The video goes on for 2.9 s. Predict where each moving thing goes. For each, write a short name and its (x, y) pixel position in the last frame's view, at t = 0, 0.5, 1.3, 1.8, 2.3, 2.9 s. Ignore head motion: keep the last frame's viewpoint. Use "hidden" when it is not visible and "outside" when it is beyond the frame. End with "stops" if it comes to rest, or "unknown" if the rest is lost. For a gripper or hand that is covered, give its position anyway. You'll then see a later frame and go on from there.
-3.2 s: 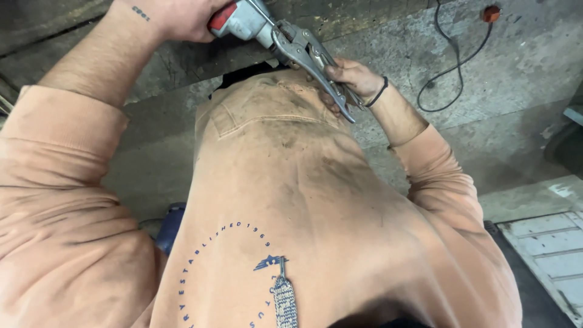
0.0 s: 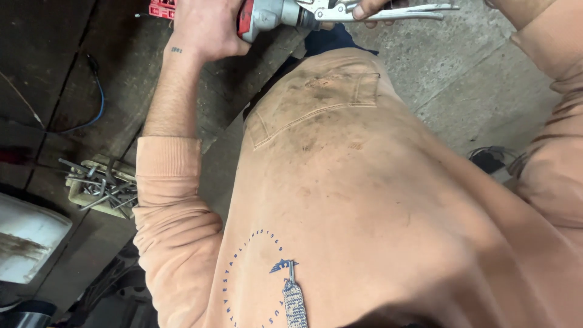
red and gray electric drill: (255, 15) (250, 23) (241, 36) (251, 68) (248, 74) (242, 81)
silver locking pliers: hidden hidden (348, 8) (355, 18) outside (346, 50)

